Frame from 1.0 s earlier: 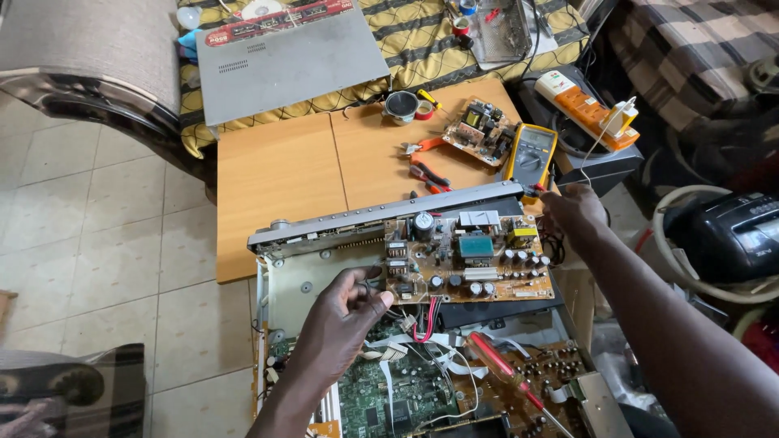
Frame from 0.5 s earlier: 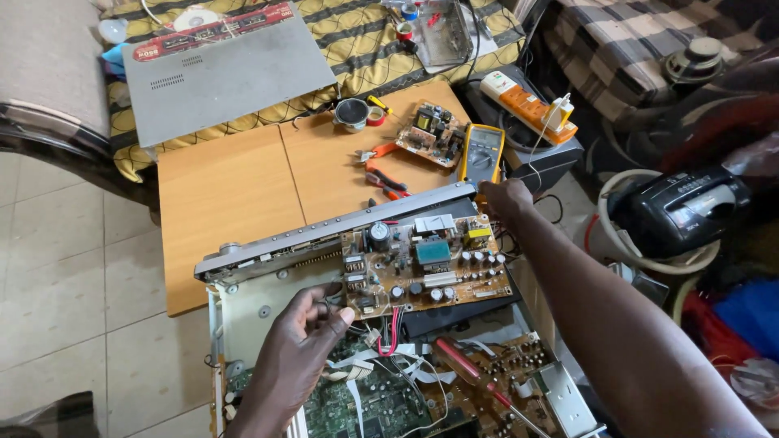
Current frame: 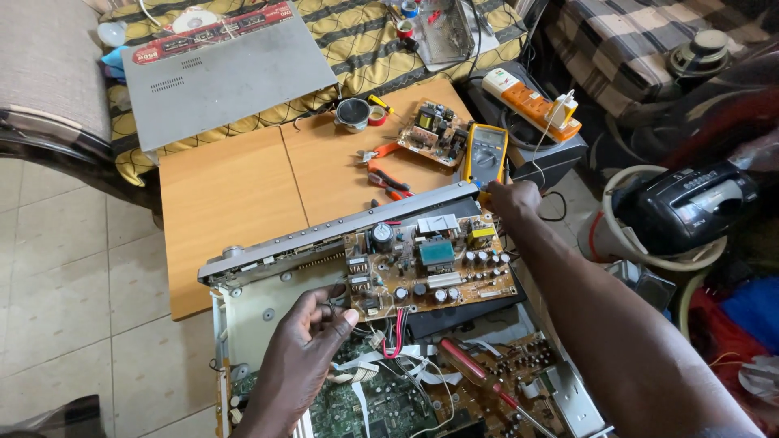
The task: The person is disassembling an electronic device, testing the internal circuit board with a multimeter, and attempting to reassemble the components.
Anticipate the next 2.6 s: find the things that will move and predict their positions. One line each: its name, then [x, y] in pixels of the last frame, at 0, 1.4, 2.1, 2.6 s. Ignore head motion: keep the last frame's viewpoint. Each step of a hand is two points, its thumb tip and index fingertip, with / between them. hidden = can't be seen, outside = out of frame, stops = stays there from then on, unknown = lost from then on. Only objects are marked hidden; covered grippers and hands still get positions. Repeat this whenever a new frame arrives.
yellow digital multimeter: [486, 157] [456, 139] [297, 171] [250, 244]
red and black test leads: [514, 231] [506, 197] [503, 206] [518, 212]
left hand: [353, 314]/[330, 291] [483, 189]/[444, 181] [332, 203]/[322, 193] [285, 291]/[277, 261]
right hand: [487, 186]/[496, 196] [483, 202]/[500, 196] [574, 177]/[565, 176] [584, 188]/[582, 177]

